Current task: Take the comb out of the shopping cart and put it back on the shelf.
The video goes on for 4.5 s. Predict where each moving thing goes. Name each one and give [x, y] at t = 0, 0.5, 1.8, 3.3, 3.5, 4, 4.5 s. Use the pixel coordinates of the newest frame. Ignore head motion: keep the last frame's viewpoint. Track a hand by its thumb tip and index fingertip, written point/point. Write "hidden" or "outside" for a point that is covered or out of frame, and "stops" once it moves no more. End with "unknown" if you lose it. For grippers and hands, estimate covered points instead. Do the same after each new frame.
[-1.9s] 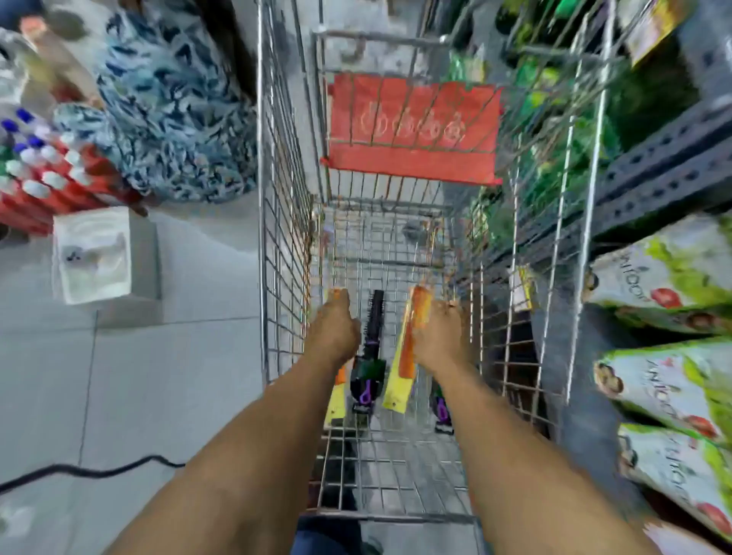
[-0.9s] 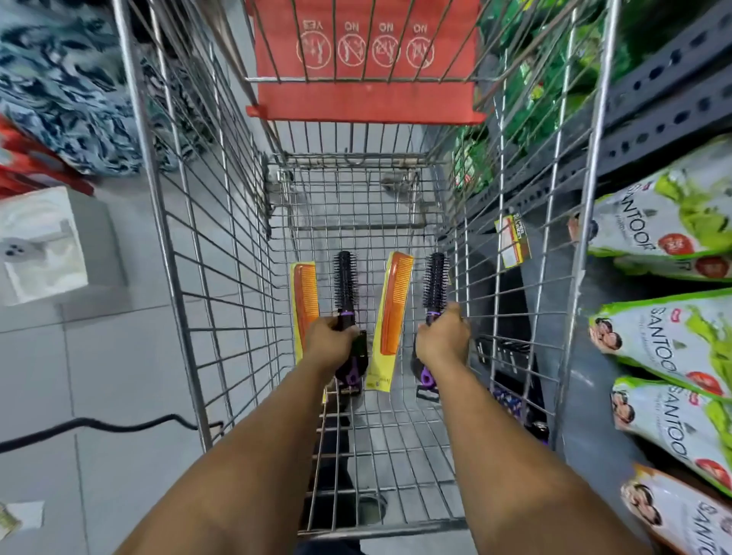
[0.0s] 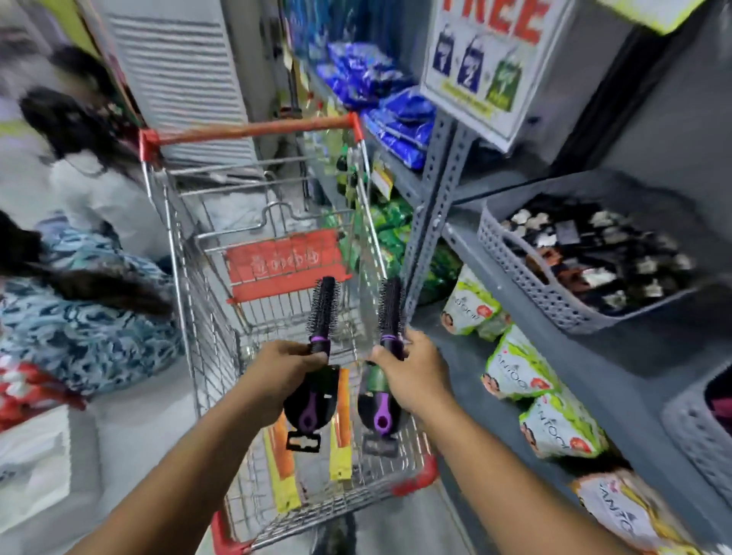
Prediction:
black and purple round hairbrush: [317, 357] [516, 351] outside hidden hidden hidden hidden
black and purple round hairbrush: [387, 357] [635, 396] outside hidden hidden hidden hidden
left hand: [327, 358]/[325, 364] [515, 356]/[510, 361] outside [436, 256]/[429, 234] [314, 276]/[305, 250] [265, 349]/[255, 329] [273, 434]/[270, 428]
right hand: [373, 344]/[384, 349] [589, 374]/[577, 364] outside [584, 302]/[606, 267] [465, 295]/[478, 258] [336, 344]/[339, 321] [334, 398]/[348, 388]

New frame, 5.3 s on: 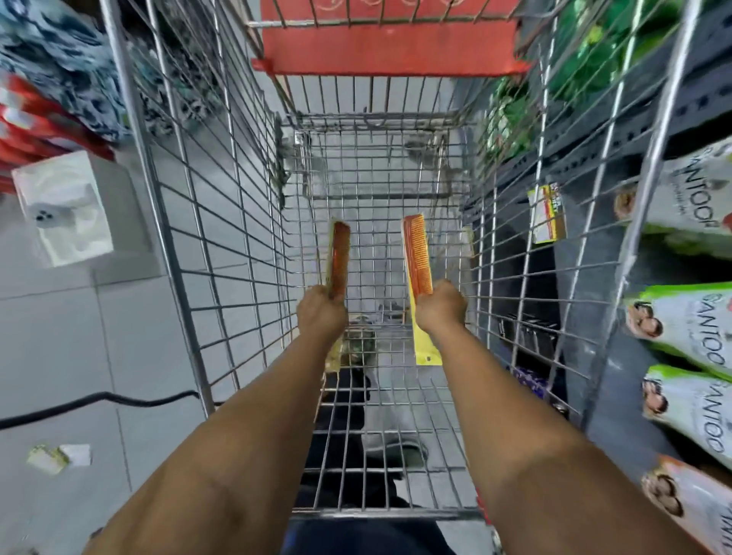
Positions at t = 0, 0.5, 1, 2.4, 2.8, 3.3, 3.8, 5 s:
orange comb in yellow packet: [336, 295] [339, 301] [356, 309] hidden hidden outside outside outside
orange comb in yellow packet: [421, 289] [424, 300] [479, 317] hidden hidden outside outside outside
left hand: [340, 297]/[338, 299] [346, 304]/[347, 305] [367, 315]/[371, 310] unknown
right hand: [428, 299]/[430, 295] [424, 300]/[423, 301] [489, 320]/[482, 307] unknown

